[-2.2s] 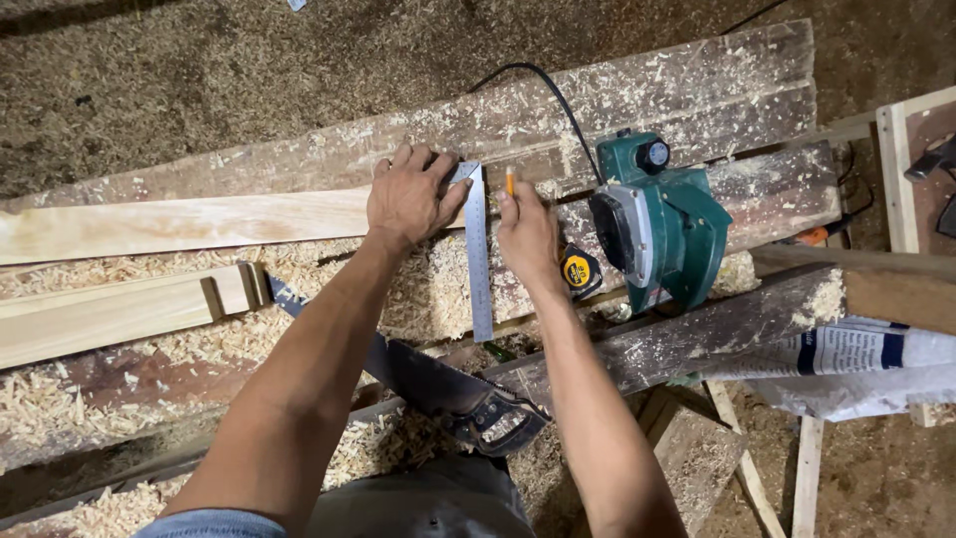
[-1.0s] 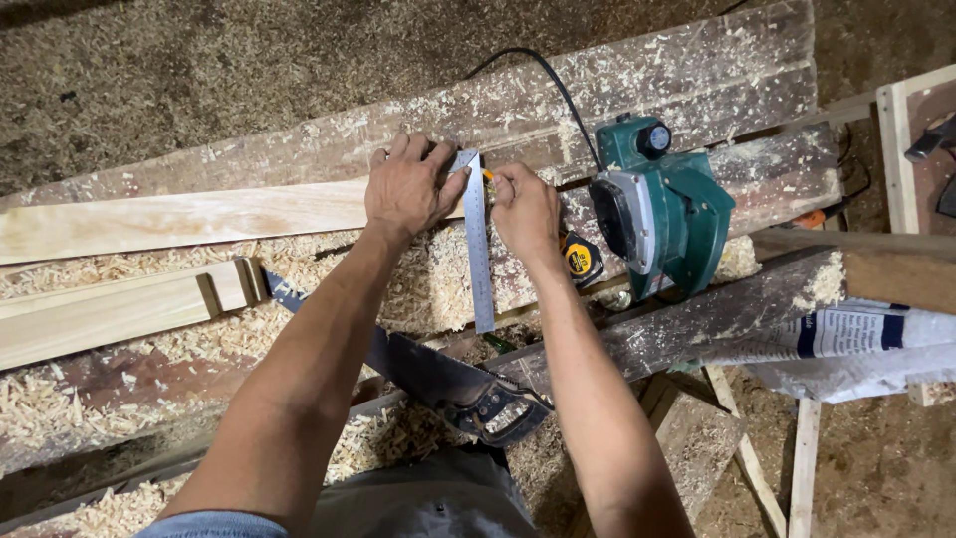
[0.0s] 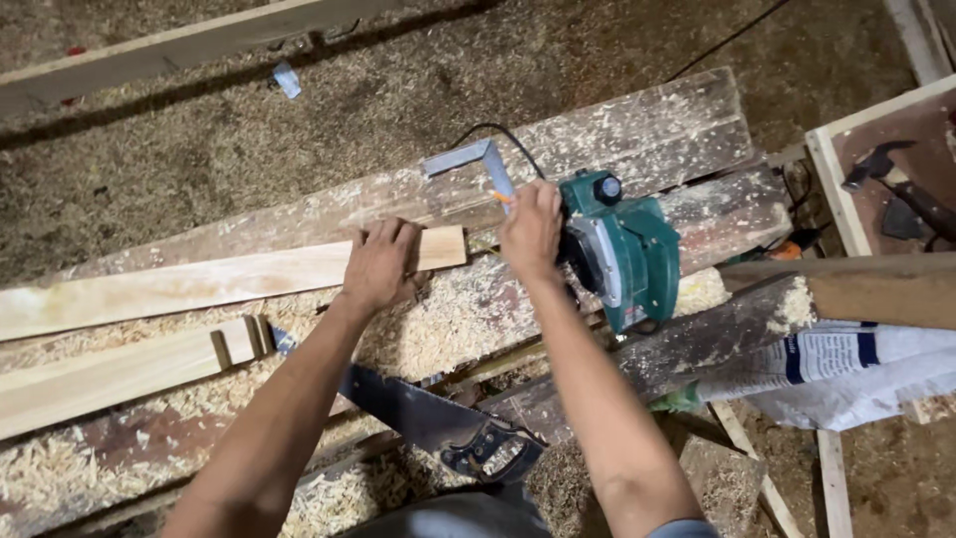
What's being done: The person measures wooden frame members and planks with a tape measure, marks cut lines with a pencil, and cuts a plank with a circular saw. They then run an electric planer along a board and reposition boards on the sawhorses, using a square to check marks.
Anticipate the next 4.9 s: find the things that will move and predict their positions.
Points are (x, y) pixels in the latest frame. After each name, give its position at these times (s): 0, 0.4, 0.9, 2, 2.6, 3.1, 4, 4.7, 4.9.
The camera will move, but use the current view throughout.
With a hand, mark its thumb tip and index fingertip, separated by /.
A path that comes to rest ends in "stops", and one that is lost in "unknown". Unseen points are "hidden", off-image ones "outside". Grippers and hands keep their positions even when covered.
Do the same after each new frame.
pale wooden plank: (224, 279) (212, 274) (224, 265) (228, 263) (228, 263) (228, 263) (228, 263) (215, 267) (282, 248)
metal try square: (497, 176) (502, 183) (504, 184) (477, 213) (438, 213) stops
orange pencil: (503, 199) (529, 203) (502, 245) (675, 231) stops
green electric planer: (621, 254) (621, 254) (621, 254) (621, 254) (621, 254) (621, 254) (621, 231) (725, 223) (786, 297)
yellow and black tape measure: (547, 298) (547, 298) hidden hidden (565, 284) (544, 299) stops
left hand: (428, 280)/(418, 226) (394, 278)/(390, 222) (429, 262)/(418, 198) (467, 271)/(458, 238) (460, 284)/(447, 246) (492, 263)/(488, 233) (522, 234)/(518, 183) (422, 205)/(416, 184) (514, 190)/(506, 173)
right hand: (516, 193)/(517, 189) (536, 209)/(542, 195) (521, 243)/(514, 230) (527, 272)/(536, 242) (531, 268)/(540, 249) (592, 211)/(593, 210) (626, 244)/(638, 236) (794, 264)/(769, 243) (887, 352)/(840, 317)

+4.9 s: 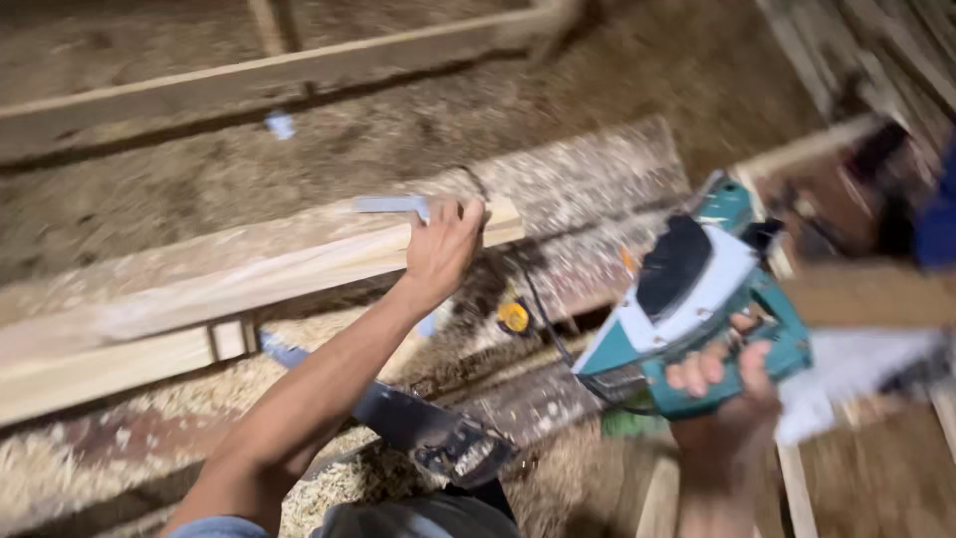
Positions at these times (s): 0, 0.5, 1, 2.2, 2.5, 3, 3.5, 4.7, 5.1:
pale wooden plank: (269, 279) (404, 242) (461, 245) (512, 266) (515, 268) stops
green electric planer: (698, 306) (656, 531) outside (605, 533) (607, 512) (628, 496) (602, 515) (610, 513) (635, 495)
left hand: (482, 224)/(475, 211) (602, 332)/(644, 327) (600, 423)/(630, 402) (638, 412)/(626, 397) (638, 412)/(627, 396) (645, 415)/(633, 397) (642, 414)/(629, 395) (643, 413)/(631, 395) (647, 416)/(635, 400)
right hand: (772, 346)/(740, 322) outside outside outside outside outside/(657, 534) outside outside outside/(659, 530)

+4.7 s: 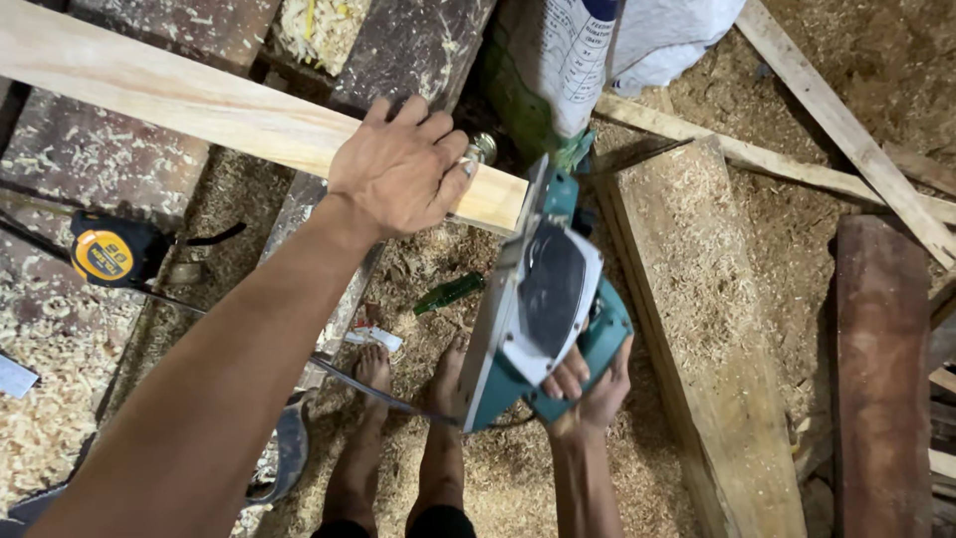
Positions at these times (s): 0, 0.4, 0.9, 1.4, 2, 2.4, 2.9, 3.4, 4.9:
pale wooden plank: (246, 118) (239, 115) (216, 106) (226, 75) (255, 91) (261, 94) (230, 75) (151, 29) outside
green electric planer: (548, 303) (556, 264) (583, 288) (582, 350) (551, 297) (562, 275) (580, 243) (607, 301) (180, 249)
left hand: (460, 169)/(442, 155) (465, 170)/(446, 159) (416, 207)/(482, 144) (456, 242)/(464, 142) (414, 225)/(430, 151) (418, 227)/(447, 145) (426, 237)/(461, 140) (339, 67)/(202, 40) outside
right hand: (632, 336)/(581, 333) (639, 292)/(594, 294) (696, 323)/(619, 302) (693, 395)/(623, 373) (636, 347)/(590, 344) (645, 321)/(599, 317) (666, 283)/(617, 257) (776, 314)/(660, 308) (114, 76)/outside

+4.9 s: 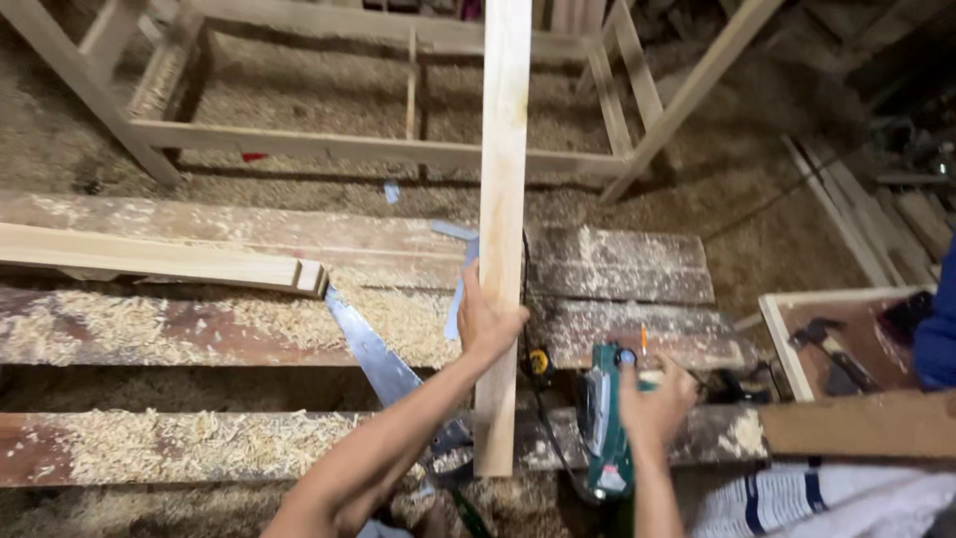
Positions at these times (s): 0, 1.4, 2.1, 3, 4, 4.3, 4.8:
pale wooden plank: (503, 217) (24, 239) (30, 249) (425, 218) (706, 384) (659, 371) (659, 347)
bundle of pale boards: (157, 259) (3, 258) (38, 233) (444, 219) (720, 399) (695, 396) (692, 383)
left hand: (519, 310)/(477, 260) (16, 225)/outside (36, 238)/(77, 231) (439, 247)/(456, 247) (723, 386)/(695, 355) (688, 434)/(693, 395) (683, 357)/(685, 340)
right hand: (624, 368)/(644, 354) (231, 291)/(240, 246) (207, 286)/(236, 267) (466, 391)/(484, 346) (736, 487)/(719, 459) (711, 465)/(735, 459) (670, 415)/(709, 397)

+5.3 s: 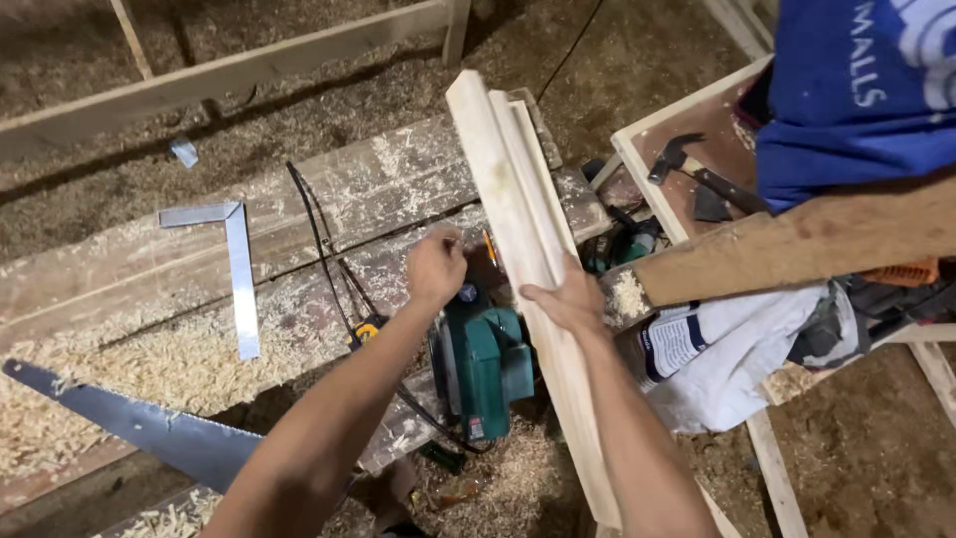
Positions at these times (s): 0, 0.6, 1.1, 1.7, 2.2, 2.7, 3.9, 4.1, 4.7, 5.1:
pale wooden plank: (523, 269) (518, 253) (490, 281) stops
orange pencil: (490, 248) (466, 246) (375, 267) (39, 427) outside hidden hidden hidden hidden hidden
bundle of pale boards: (553, 257) (548, 233) (526, 299) stops
left hand: (461, 240)/(464, 228) (456, 239)/(463, 228) (354, 283)/(355, 281) outside outside outside outside outside outside outside
right hand: (521, 291)/(569, 245) (506, 271)/(564, 225) (365, 270)/(358, 266) (5, 431)/(25, 388) outside outside outside outside outside outside

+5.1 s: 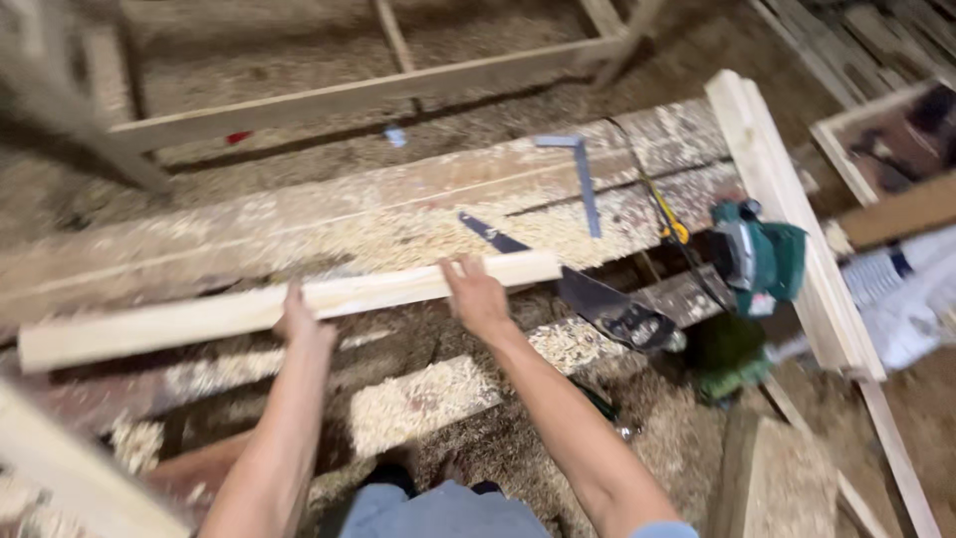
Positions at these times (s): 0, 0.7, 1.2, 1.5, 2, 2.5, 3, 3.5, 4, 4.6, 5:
metal try square: (584, 176) (584, 176) (584, 176) (583, 172) (580, 165) (505, 283) (501, 312) (505, 307) stops
orange pencil: hidden hidden hidden hidden hidden hidden (544, 330) (539, 307) (533, 284) (521, 276) (516, 272)
hand saw with black handle: (575, 288) (572, 286) (582, 270) (589, 280) stops
pale wooden plank: (294, 305) (314, 298) (370, 288) (369, 286) (321, 307) (339, 302) (406, 297) (355, 298) (314, 304) (312, 307) (319, 303)
left hand: (290, 260)/(286, 277) (464, 302)/(452, 259) (467, 292)/(459, 255) (495, 290)/(482, 257) (464, 313)/(460, 279) (497, 269)/(474, 230) (496, 268)/(481, 257) (497, 265)/(496, 244) (494, 268)/(484, 252) stops
right hand: (451, 292)/(436, 251) (534, 301)/(560, 262) (569, 279)/(595, 263) (580, 217)/(594, 216) (575, 213)/(584, 211) (503, 335)/(504, 323) (539, 336)/(535, 319) (513, 278)/(511, 281) (529, 283)/(526, 275) (520, 280)/(521, 275) (513, 272)/(514, 268)

